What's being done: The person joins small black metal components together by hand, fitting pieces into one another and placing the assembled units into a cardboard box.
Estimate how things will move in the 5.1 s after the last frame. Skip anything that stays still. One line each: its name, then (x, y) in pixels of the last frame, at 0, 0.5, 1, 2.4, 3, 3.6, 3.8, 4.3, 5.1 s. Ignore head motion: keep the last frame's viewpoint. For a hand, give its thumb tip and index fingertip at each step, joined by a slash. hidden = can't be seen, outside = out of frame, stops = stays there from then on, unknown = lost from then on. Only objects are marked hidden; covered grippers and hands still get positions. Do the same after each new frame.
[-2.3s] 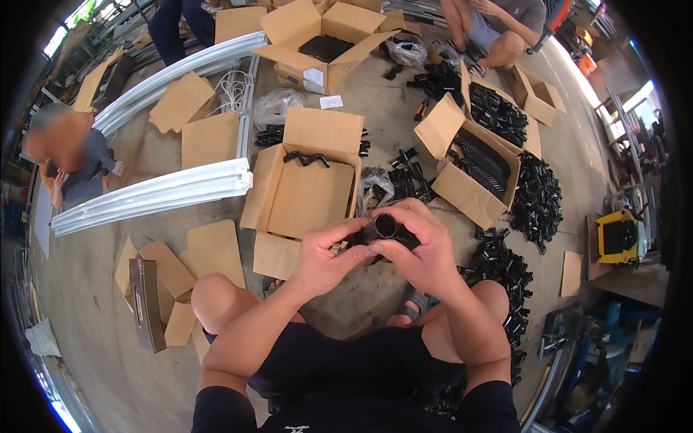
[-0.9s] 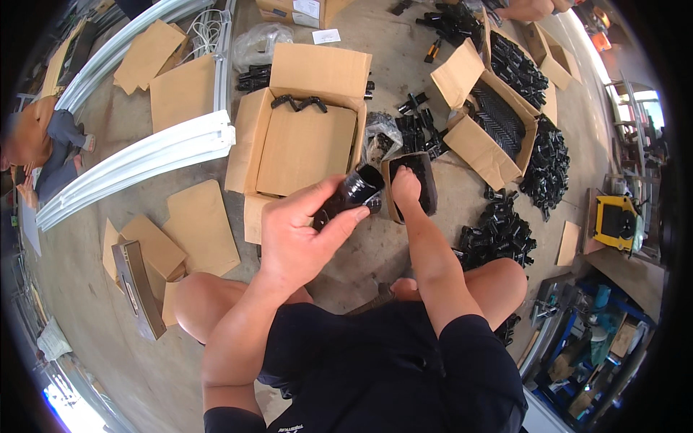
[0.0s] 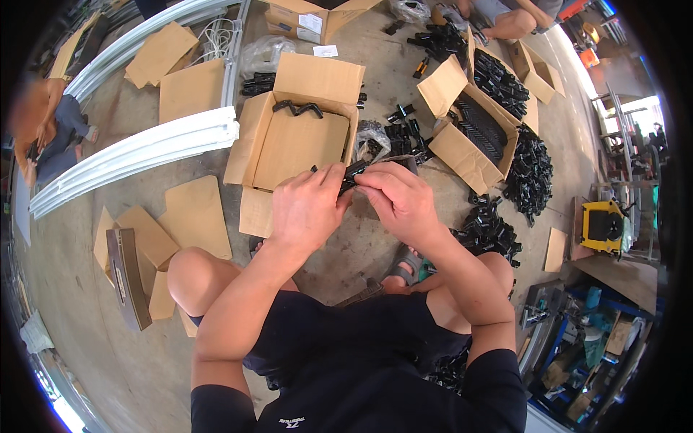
black metal pipe joint connector: (349, 178) (348, 178) (350, 178) (359, 179) (327, 172) (333, 145) (340, 136) (359, 135) (353, 175)
left hand: (346, 192)/(340, 172) (345, 196)/(342, 176) (351, 193)/(347, 177) (358, 181)/(351, 156) (318, 154)/(322, 141) (326, 143)/(327, 129) (325, 128)/(329, 114) (327, 131)/(333, 119) (347, 161)/(346, 144)
right hand: (364, 188)/(364, 179) (366, 198)/(355, 182) (368, 185)/(358, 157) (370, 166)/(364, 148) (384, 138)/(386, 136) (365, 146)/(366, 147) (364, 137)/(367, 138) (375, 126)/(377, 125) (373, 162)/(369, 153)

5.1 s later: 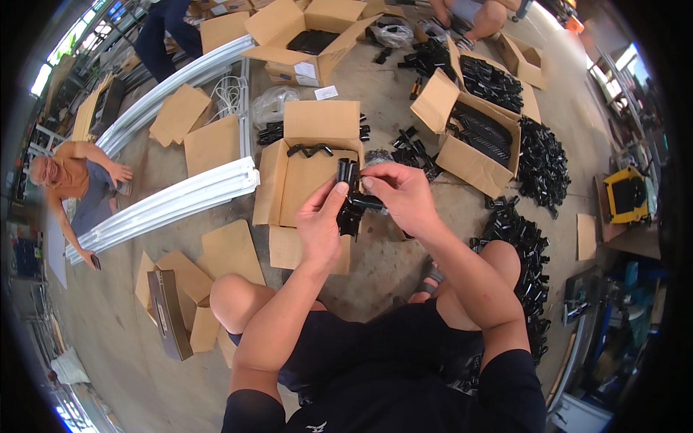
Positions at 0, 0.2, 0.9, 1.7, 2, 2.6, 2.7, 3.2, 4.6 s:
black metal pipe joint connector: (351, 198) (352, 194) (348, 190) (348, 190) (350, 191) (357, 186) (360, 183) (369, 183) (364, 191)
left hand: (342, 187)/(341, 173) (344, 183)/(341, 170) (341, 183)/(336, 168) (342, 185)/(338, 170) (343, 187)/(336, 171) (352, 188)/(346, 171) (358, 188)/(353, 172) (365, 185)/(355, 170) (354, 190)/(346, 186)
right hand: (366, 183)/(361, 177) (364, 184)/(361, 180) (361, 182)/(358, 182) (364, 187)/(366, 186) (362, 187)/(363, 188) (369, 191)/(372, 187) (374, 189)/(375, 187) (380, 184)/(386, 188) (374, 192)/(377, 189)

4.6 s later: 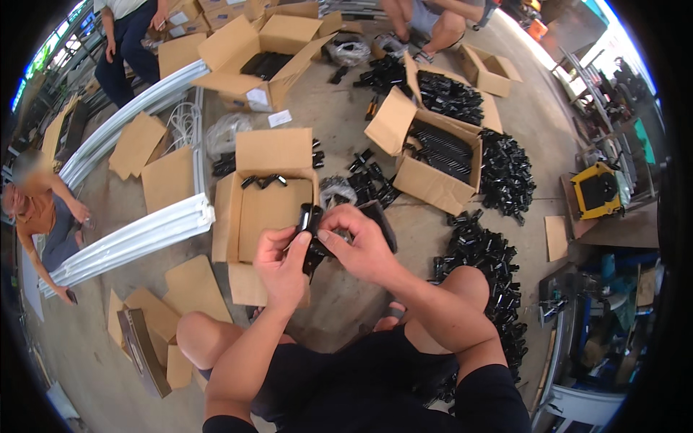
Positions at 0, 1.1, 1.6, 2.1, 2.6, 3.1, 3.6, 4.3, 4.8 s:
black metal pipe joint connector: (313, 236) (314, 234) (305, 230) (318, 228) (332, 238) (331, 243) (323, 238) (318, 235) (293, 218)
left hand: (302, 236)/(293, 231) (302, 232)/(295, 227) (282, 219)/(294, 213) (317, 245)/(306, 208) (323, 254)/(319, 228) (327, 258)/(323, 234) (330, 256)/(324, 233) (326, 247)/(320, 227) (288, 222)/(294, 215)
right hand: (323, 236)/(326, 232) (324, 227)/(321, 234) (330, 224)/(325, 211) (346, 206)/(336, 206) (331, 253)/(326, 224) (328, 252)/(324, 229) (330, 243)/(322, 223) (337, 228)/(325, 210) (374, 235)/(380, 228)

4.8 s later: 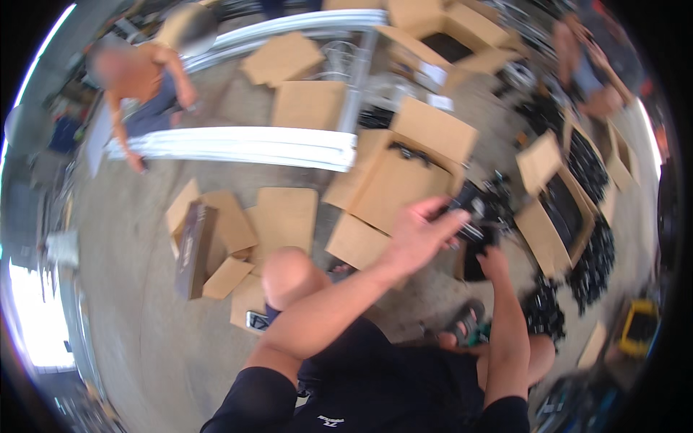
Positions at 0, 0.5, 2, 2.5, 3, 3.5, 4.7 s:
black metal pipe joint connector: (466, 213) (466, 210) (467, 228) (473, 218) (466, 216) (468, 231) (443, 220)
left hand: (462, 215)/(464, 210) (468, 219)/(467, 206) (460, 238)/(459, 216) (459, 240)/(459, 221) (465, 235)/(460, 216) (468, 241)/(469, 218) (428, 199)/(432, 192)
right hand: (478, 256)/(485, 253) (477, 262)/(478, 261) (479, 239)/(482, 229) (475, 235)/(473, 224) (484, 231)/(491, 200) (479, 237)/(481, 213) (481, 212)/(481, 215)

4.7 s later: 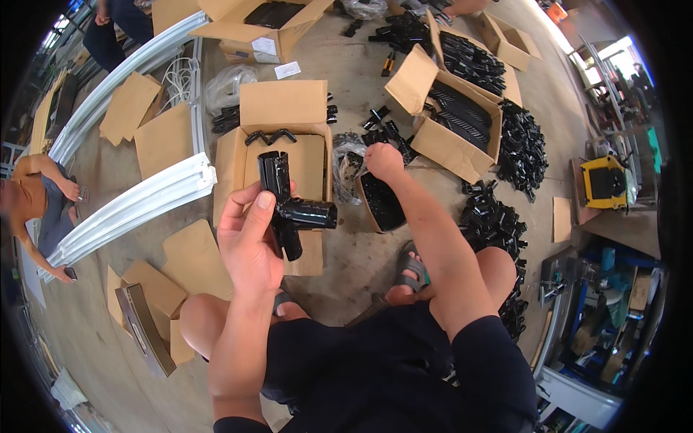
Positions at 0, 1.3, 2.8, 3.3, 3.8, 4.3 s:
black metal pipe joint connector: (290, 208) (277, 211) (312, 197) (321, 192) (319, 180) (337, 177)
left hand: (260, 197)/(265, 185) (256, 206)/(253, 196) (291, 188)/(292, 177) (307, 187)/(301, 176) (311, 186)/(303, 175) (329, 183)/(322, 173)
right hand: (368, 156)/(369, 158) (342, 168)/(341, 171) (361, 167)/(354, 159) (337, 178)/(332, 174) (334, 180)/(330, 176) (351, 175)/(349, 168)

